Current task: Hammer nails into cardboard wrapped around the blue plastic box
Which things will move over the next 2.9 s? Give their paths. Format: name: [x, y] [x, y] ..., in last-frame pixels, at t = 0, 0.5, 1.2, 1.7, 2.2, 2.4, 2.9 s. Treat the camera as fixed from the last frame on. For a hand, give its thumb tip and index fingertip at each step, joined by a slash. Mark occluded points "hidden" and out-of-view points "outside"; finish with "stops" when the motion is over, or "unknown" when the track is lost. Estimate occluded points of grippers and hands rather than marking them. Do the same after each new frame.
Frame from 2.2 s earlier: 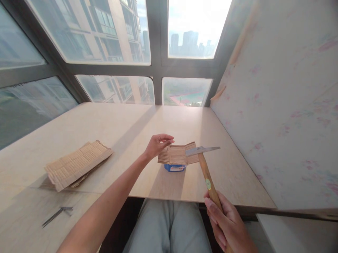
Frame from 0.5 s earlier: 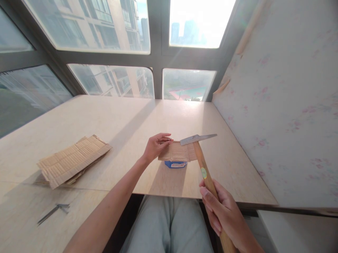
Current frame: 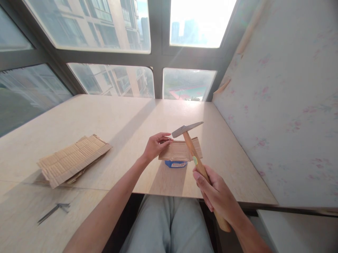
wooden-handled hammer: [195, 159] [191, 154] [191, 156] [191, 155] stops
left hand: [173, 142]/[171, 135] [172, 142]/[171, 135] [172, 143]/[171, 138] [172, 143]/[172, 139] [172, 144]/[172, 143] [172, 143]/[172, 143] [173, 144]/[173, 138]
right hand: [195, 172]/[195, 178] [192, 165]/[196, 175] stops

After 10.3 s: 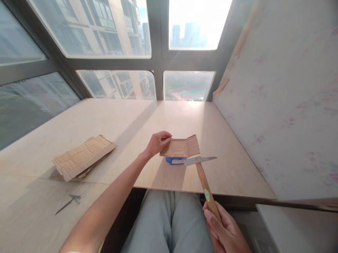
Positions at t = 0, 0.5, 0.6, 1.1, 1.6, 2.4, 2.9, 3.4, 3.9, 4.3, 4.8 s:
wooden-handled hammer: [205, 188] [204, 188] [204, 188] [204, 189] [204, 189] [193, 145] [192, 148] stops
right hand: [205, 209]/[204, 215] [203, 208]/[203, 215] [204, 208]/[203, 216] [204, 209]/[203, 216] [204, 210]/[203, 216] [195, 158]/[200, 166] [193, 160]/[198, 167] stops

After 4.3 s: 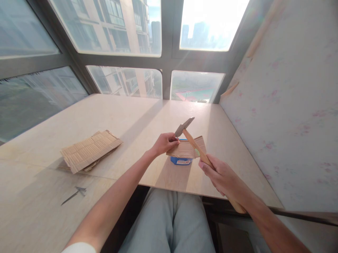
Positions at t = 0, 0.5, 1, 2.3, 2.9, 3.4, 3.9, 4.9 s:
wooden-handled hammer: [197, 149] [199, 150] [200, 151] [196, 150] [196, 151] [200, 147] [212, 141] [219, 142]
left hand: [180, 143]/[177, 143] [180, 143]/[178, 142] [179, 142]/[179, 139] [178, 143]/[177, 132] [179, 144]/[177, 135] [179, 144]/[178, 135] [178, 143]/[177, 136] [168, 142]/[167, 138]
right hand: [200, 163]/[204, 169] [202, 162]/[205, 170] [203, 163]/[206, 170] [198, 162]/[202, 169] [199, 164]/[202, 170] [201, 159]/[204, 166] [204, 148]/[207, 153] [204, 144]/[214, 145]

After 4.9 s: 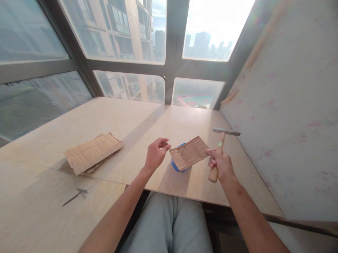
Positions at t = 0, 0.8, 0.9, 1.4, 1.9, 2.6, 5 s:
wooden-handled hammer: [220, 148] [217, 152] [216, 153] [216, 155] [215, 155] [212, 153] hidden
left hand: [171, 146]/[169, 142] [167, 151]/[164, 151] [168, 150]/[165, 149] [173, 145]/[169, 145] [174, 146]/[170, 144] [173, 147]/[169, 145] [174, 142]/[177, 139]
right hand: [206, 149]/[215, 151] [204, 152]/[211, 154] [204, 153]/[211, 155] [203, 152]/[211, 155] [203, 151]/[210, 155] [200, 149]/[207, 152] unknown

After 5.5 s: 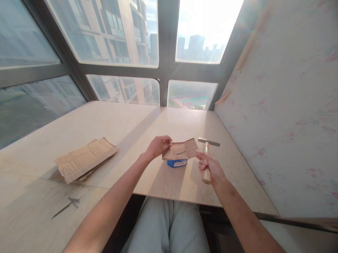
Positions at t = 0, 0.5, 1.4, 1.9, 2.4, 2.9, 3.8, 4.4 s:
wooden-handled hammer: hidden [207, 154] [196, 143] [189, 151] [189, 151] [195, 149] [205, 145] [205, 149]
left hand: [170, 145]/[172, 144] [173, 143]/[172, 145] [172, 145]/[171, 148] [171, 146]/[170, 149] [172, 146]/[171, 149] [172, 147]/[172, 148] [166, 151]/[161, 150] [166, 151]/[162, 152]

